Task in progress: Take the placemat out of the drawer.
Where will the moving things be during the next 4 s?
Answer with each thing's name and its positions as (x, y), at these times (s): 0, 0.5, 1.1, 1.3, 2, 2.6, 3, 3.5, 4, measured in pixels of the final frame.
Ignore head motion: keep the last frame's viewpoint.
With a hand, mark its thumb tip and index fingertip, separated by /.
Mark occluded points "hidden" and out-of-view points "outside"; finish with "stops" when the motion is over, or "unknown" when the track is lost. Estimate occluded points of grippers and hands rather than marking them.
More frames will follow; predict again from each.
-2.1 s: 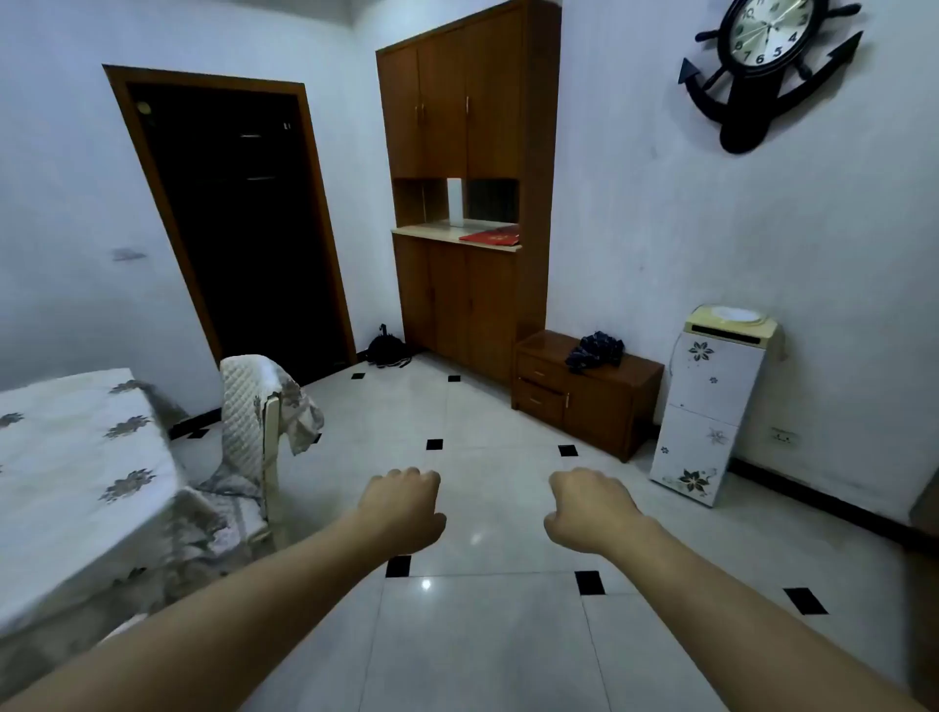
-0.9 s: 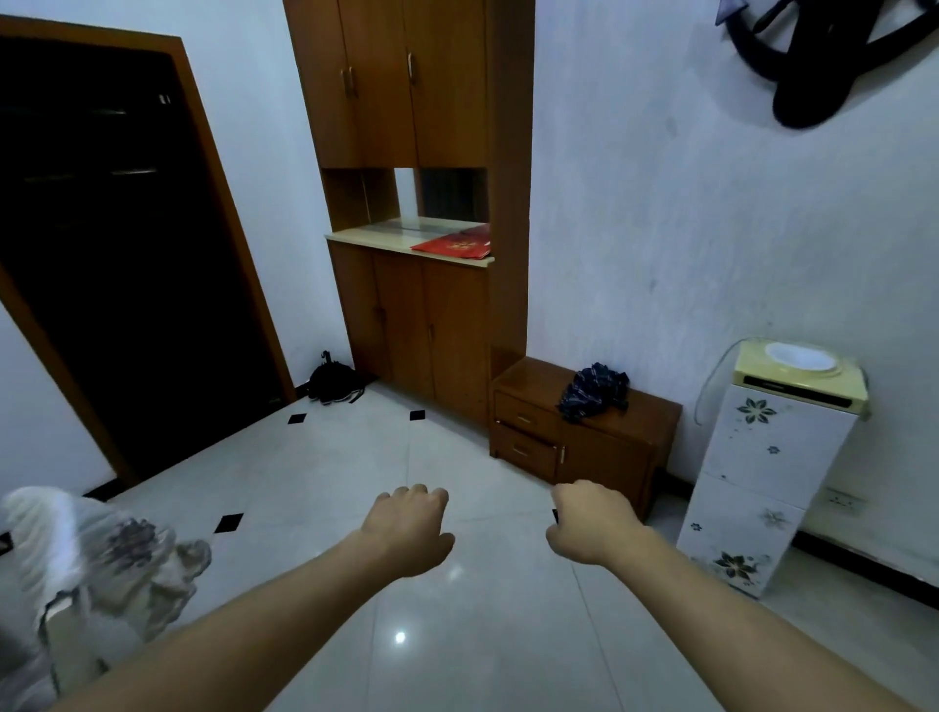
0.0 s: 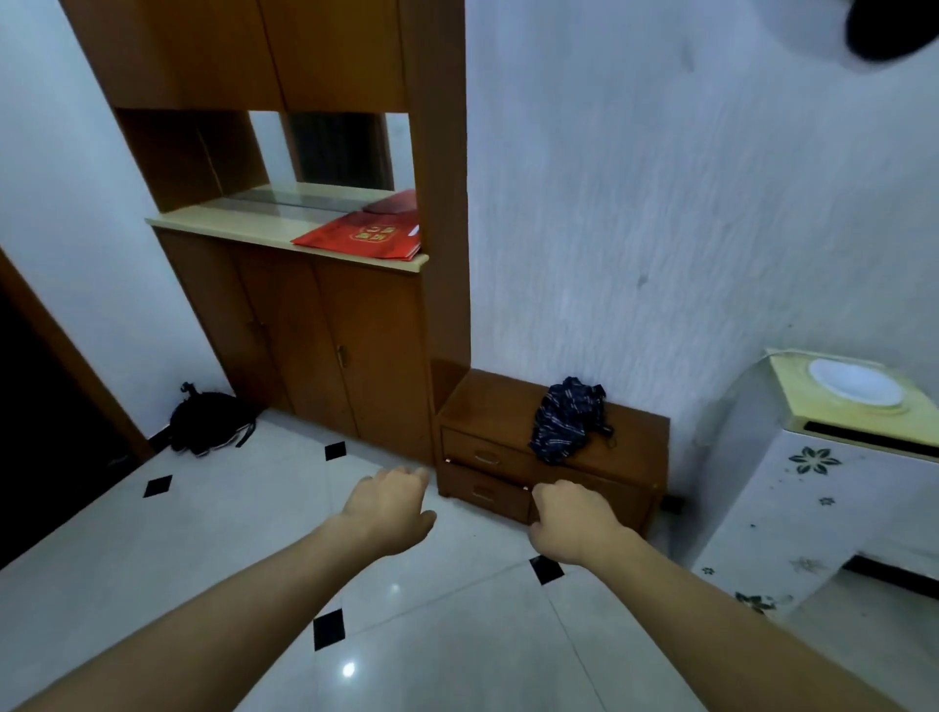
wooden drawer with metal handle: (486, 493) (486, 493) (486, 493) (486, 493) (488, 478) (471, 489) (465, 473) stops
left hand: (435, 507)/(419, 486) (469, 412)/(461, 404) (472, 427)/(473, 421) (470, 448)/(474, 441) (475, 464)/(479, 462) (450, 506)/(452, 499) (451, 469)/(446, 464) stops
right hand: (539, 526)/(547, 520) (512, 418)/(518, 414) (499, 431)/(503, 431) (494, 447)/(497, 446) (493, 470)/(492, 466) (465, 494)/(466, 499) (495, 474)/(505, 483) (488, 479)/(492, 492) (493, 470)/(490, 471)

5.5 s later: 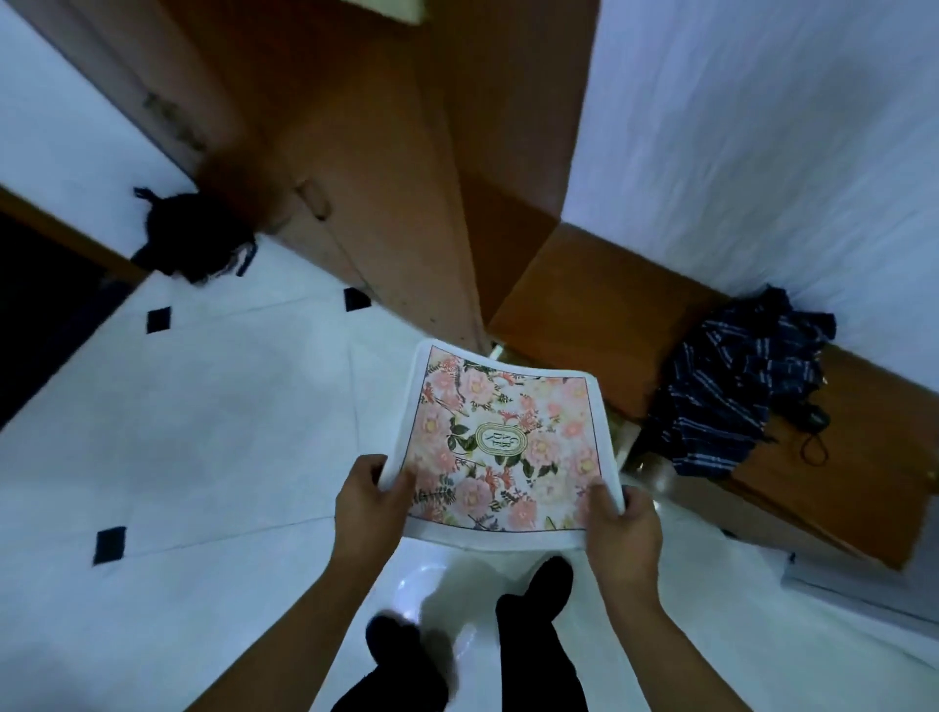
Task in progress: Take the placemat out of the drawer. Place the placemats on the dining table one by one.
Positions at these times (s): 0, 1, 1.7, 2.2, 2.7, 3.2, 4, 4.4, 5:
pink rose placemat: (502, 440) hidden hidden hidden hidden outside outside outside hidden
right hand: (601, 481)/(600, 495) outside unknown

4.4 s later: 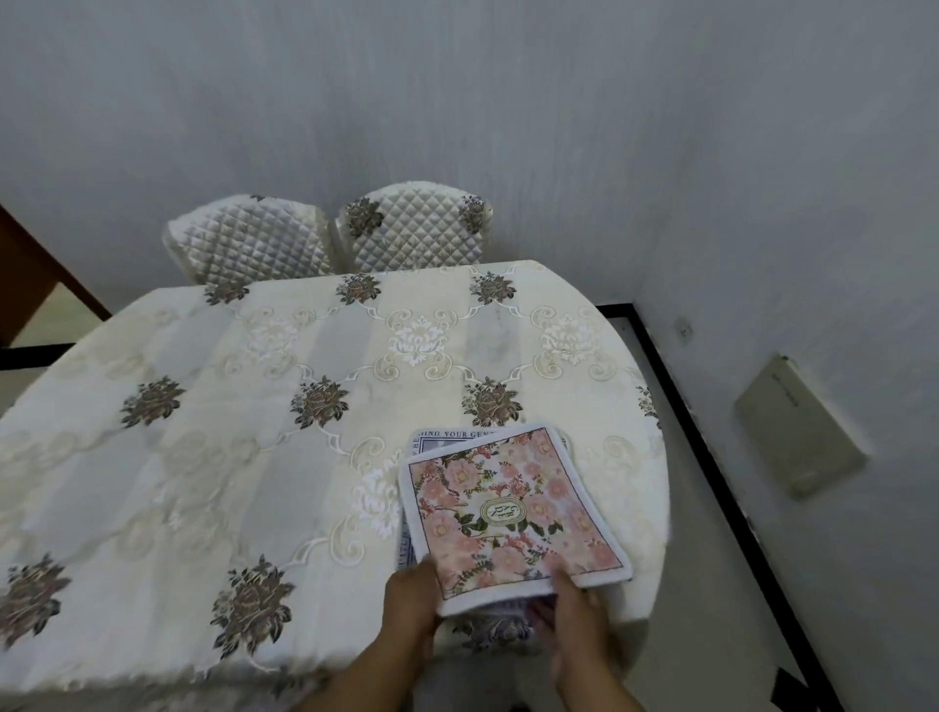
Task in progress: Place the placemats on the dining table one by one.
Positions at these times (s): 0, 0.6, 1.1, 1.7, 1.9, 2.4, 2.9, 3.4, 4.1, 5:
pink rose placemat: (503, 512) (383, 528) (158, 604) outside (35, 596) (152, 556) (164, 553) stops
left hand: (440, 565)/(451, 572) (264, 554)/(305, 566) outside outside outside (22, 584)/(17, 600) (96, 613)/(100, 579) (89, 587)/(100, 545) (126, 495)/(124, 470) (138, 601)/(142, 558)
right hand: (545, 572)/(549, 570) (396, 574)/(385, 564) (235, 629)/(260, 645) (70, 647)/(83, 668) (100, 617)/(112, 639) (211, 564)/(217, 581) (100, 621)/(132, 577) (173, 583)/(207, 540) (237, 483)/(270, 454) (377, 666)/(425, 629)

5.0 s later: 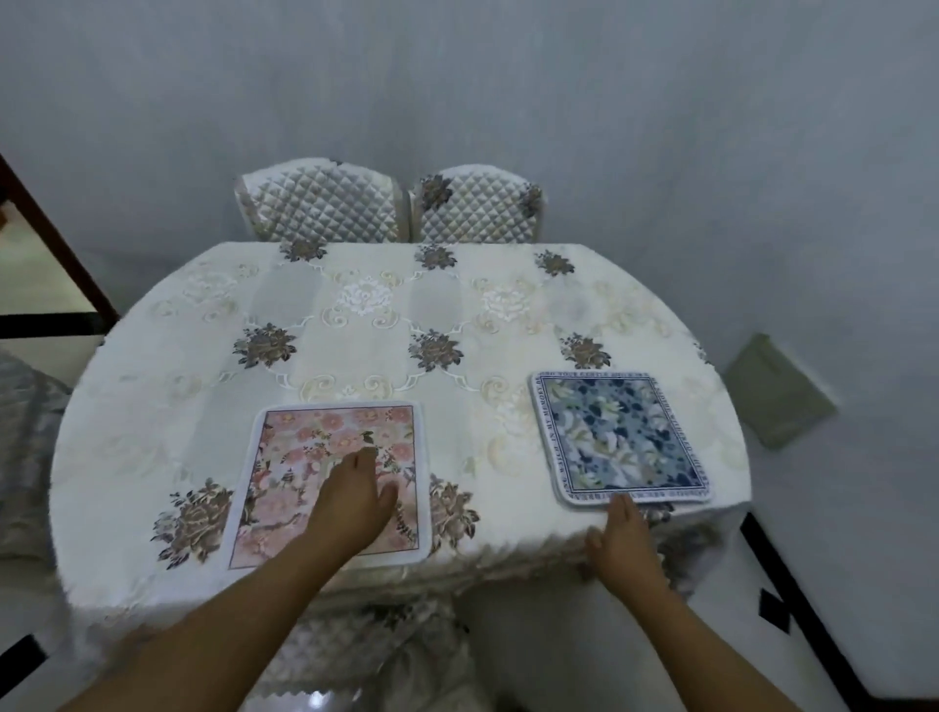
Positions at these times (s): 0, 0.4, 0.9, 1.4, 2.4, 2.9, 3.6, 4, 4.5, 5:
blue floral placemat with lettered border: (618, 433) (618, 433) (609, 443) (615, 480) (722, 456) (877, 404) (793, 280) (743, 227) (672, 185) (591, 146)
left hand: (393, 484)/(373, 454) (554, 455)/(540, 454) (576, 447)/(577, 457) (570, 473)/(572, 497) (683, 404)/(683, 422) (865, 347)/(874, 359) (776, 243)/(783, 257) (733, 196)/(741, 207) (676, 164)/(688, 171) (587, 128)/(595, 135)
right hand: (593, 531)/(618, 504) (700, 476)/(714, 481) (703, 457)/(702, 461) (714, 496)/(712, 505) (876, 453)/(878, 476) outside (889, 241)/(892, 253) (807, 195)/(813, 202) (702, 146)/(706, 154) (613, 108)/(620, 115)

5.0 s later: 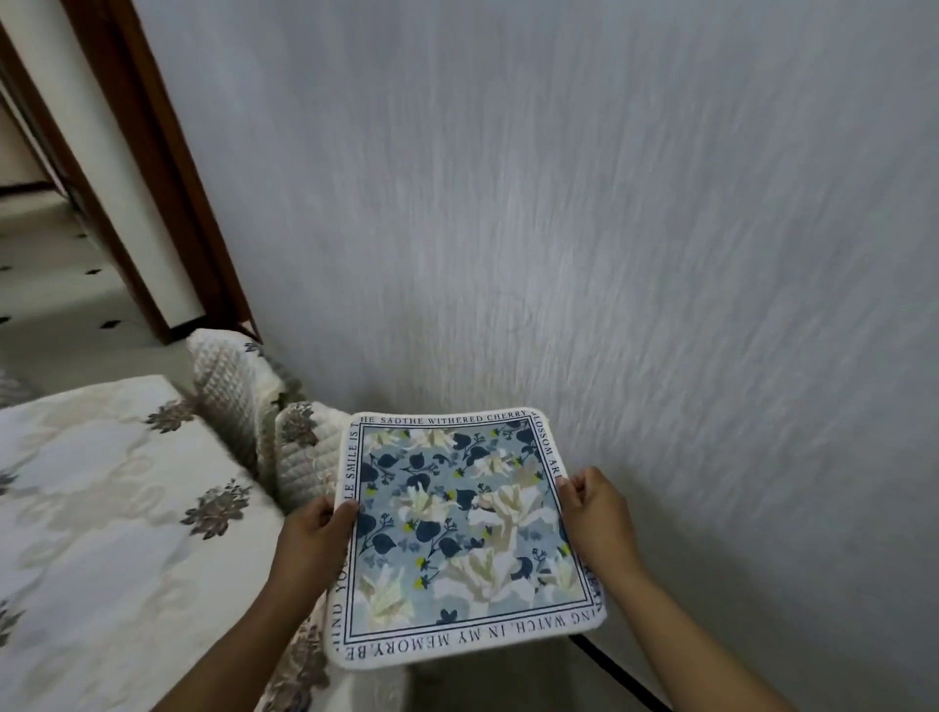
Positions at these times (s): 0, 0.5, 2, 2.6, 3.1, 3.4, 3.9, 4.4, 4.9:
blue floral placemat with lettered border: (459, 524) (330, 465) (209, 651) (220, 648) stops
left hand: (353, 502)/(355, 527) (231, 508)/(241, 532) (247, 656)/(228, 710) (274, 640)/(248, 696) outside (197, 709)/outside outside outside outside
right hand: (563, 478)/(571, 503) (368, 381)/(384, 390) (208, 593)/(179, 602) (220, 570)/(188, 591) (93, 649)/(41, 670) (135, 602)/(102, 611) (206, 569)/(184, 569) (210, 571)/(200, 560) (106, 686)/(129, 683)

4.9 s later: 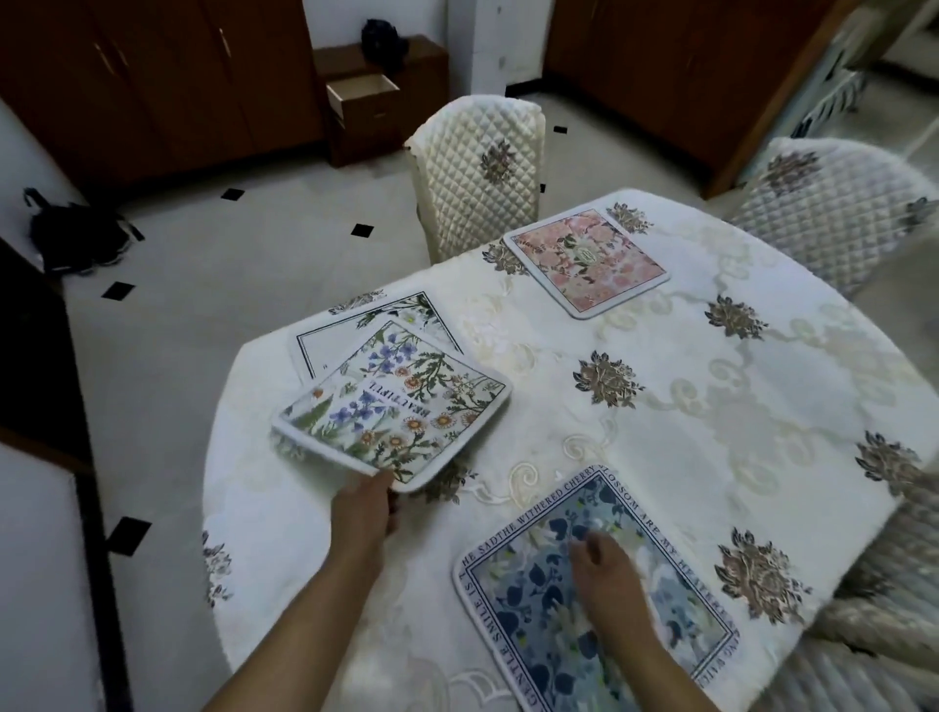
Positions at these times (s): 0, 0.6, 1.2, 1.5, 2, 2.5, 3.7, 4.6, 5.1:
wildflower placemat printed BEAUTIFUL: (393, 399) (393, 493) (475, 610) outside (720, 670) (819, 584) (814, 397) (799, 416) (800, 415)
left hand: (392, 479)/(396, 487) (381, 597)/(378, 591) (425, 549)/(418, 550) outside/(602, 558) (665, 663)/(678, 593) (788, 659)/(783, 694) (813, 431)/(777, 418) (829, 485)/(811, 484) (837, 477)/(797, 456)
right hand: (569, 543)/(568, 556) (466, 611)/(464, 619) (566, 517)/(564, 505) (764, 525)/(728, 481) (831, 551)/(815, 581) (893, 475)/(886, 488) (873, 372)/(867, 370) (866, 397)/(853, 375) (863, 435)/(832, 406)

